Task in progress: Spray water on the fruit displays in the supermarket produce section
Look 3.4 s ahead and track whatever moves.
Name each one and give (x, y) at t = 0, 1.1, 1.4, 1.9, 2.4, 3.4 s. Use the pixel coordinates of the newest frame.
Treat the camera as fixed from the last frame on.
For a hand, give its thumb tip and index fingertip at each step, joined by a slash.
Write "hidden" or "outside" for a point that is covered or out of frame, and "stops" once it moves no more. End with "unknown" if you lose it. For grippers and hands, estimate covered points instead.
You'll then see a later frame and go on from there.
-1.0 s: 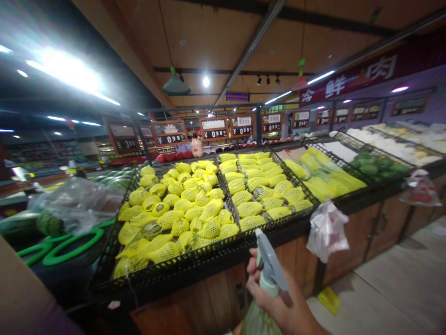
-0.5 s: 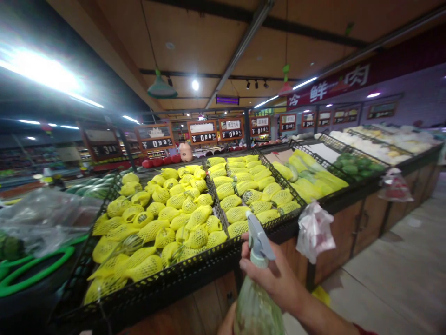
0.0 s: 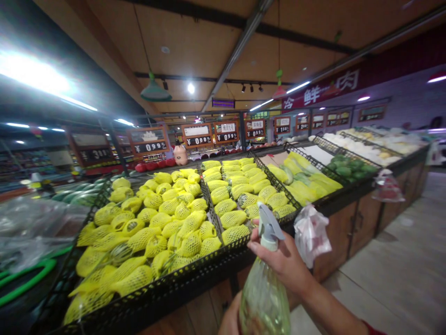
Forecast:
translucent green spray bottle: (265, 282) (289, 260) (276, 265) (243, 259) (209, 266) (188, 296)
left hand: (264, 320)/(261, 293) (288, 328)/(285, 268) outside/(275, 287) (243, 316)/(248, 278) (211, 323)/(219, 282) outside/(205, 307)
right hand: (252, 243)/(253, 238) (279, 220)/(281, 217) (261, 225)/(265, 224) (225, 221)/(229, 215) (187, 234)/(192, 227) (163, 260)/(173, 252)

